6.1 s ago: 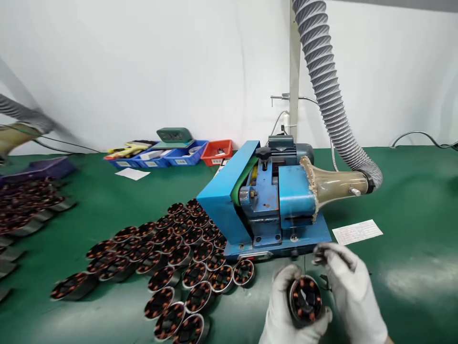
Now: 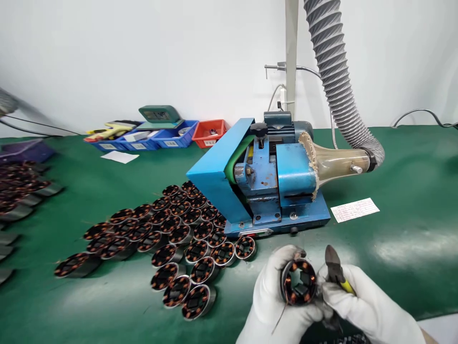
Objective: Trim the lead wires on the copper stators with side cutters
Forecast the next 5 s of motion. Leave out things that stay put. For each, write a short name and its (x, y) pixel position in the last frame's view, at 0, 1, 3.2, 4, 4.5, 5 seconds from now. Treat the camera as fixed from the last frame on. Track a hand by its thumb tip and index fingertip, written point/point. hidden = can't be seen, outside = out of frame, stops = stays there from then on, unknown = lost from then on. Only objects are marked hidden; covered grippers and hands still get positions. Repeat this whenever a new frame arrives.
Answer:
copper-wound stator: (299, 283) (300, 313) (302, 269) (298, 209) (295, 248) (299, 263)
yellow-handled side cutters: (339, 277) (354, 229) stops
left hand: (316, 308)/(296, 256) (287, 277)/(301, 290) (314, 264)/(289, 240) (301, 206)/(285, 205) (303, 249)/(285, 226) (314, 260)/(288, 235)
right hand: (324, 284)/(311, 296) (343, 225)/(341, 232) (332, 248)/(324, 230) (291, 214)/(296, 203) (297, 249)/(298, 230) (328, 228)/(318, 223)

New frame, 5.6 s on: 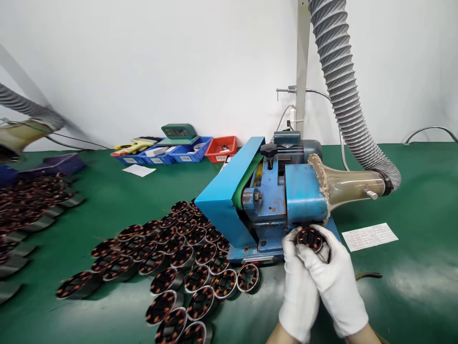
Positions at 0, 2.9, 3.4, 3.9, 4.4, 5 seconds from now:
copper-wound stator: (79, 285) (290, 305) (323, 342) (313, 265) (312, 241) (318, 314)
left hand: (291, 233)/(302, 231) (281, 337)/(253, 287) unknown
right hand: (301, 245)/(308, 229) (280, 310)/(278, 295) (338, 300)/(340, 315) (299, 290)/(309, 249) (302, 243)/(306, 231) outside/(333, 334)

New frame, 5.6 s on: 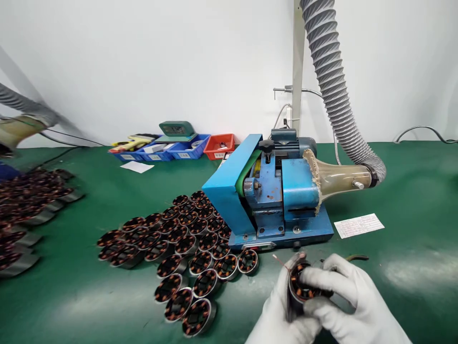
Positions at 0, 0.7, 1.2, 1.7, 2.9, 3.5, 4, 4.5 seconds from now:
copper-wound stator: (306, 285) (301, 293) (298, 294) (314, 305) (303, 224) (308, 256) (314, 296) (304, 227)
left hand: (319, 311)/(302, 258) (308, 309)/(293, 264) unknown
right hand: (307, 313)/(300, 288) (308, 302)/(314, 310) (303, 304)/(304, 281) (308, 277)/(311, 272) (296, 229)/(301, 218) unknown

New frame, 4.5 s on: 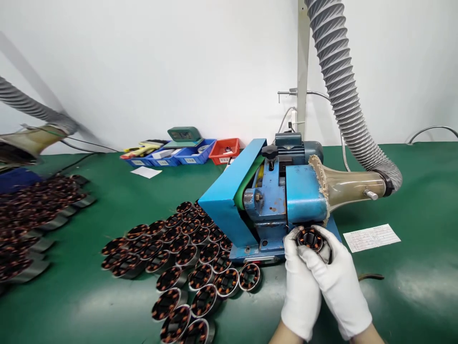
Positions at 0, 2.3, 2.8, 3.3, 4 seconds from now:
copper-wound stator: (129, 268) (129, 268) (119, 283) (297, 319) (316, 327)

